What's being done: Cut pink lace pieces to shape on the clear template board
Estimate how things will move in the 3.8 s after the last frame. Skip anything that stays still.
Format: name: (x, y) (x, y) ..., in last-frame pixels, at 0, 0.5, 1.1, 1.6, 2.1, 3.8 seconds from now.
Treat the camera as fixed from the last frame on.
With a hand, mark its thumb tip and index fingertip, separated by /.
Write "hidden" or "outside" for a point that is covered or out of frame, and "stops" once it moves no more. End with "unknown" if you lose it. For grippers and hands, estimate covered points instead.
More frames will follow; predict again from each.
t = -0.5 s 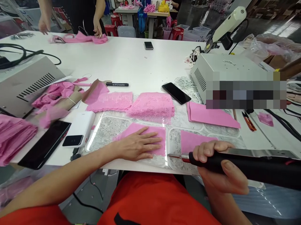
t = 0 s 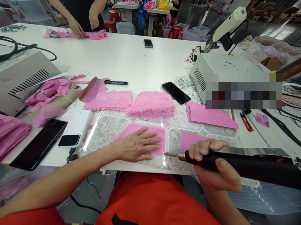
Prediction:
black handheld heat cutting tool: (240, 164) (235, 163) (190, 152) (177, 146) (180, 146) (193, 150)
left hand: (151, 159)/(162, 148) (152, 160)/(161, 149) (118, 138)/(132, 136) (114, 143)/(114, 141) (112, 139)/(113, 141) (104, 146)/(109, 146)
right hand: (218, 160)/(214, 150) (211, 158)/(210, 152) (191, 149)/(191, 141) (177, 146)/(175, 137) (180, 145)/(177, 136) (196, 145)/(193, 139)

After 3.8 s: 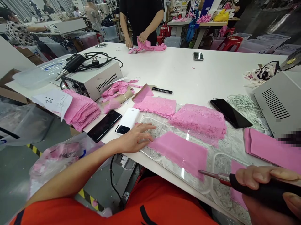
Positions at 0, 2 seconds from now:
left hand: (148, 141)/(151, 144) (155, 140)/(158, 134)

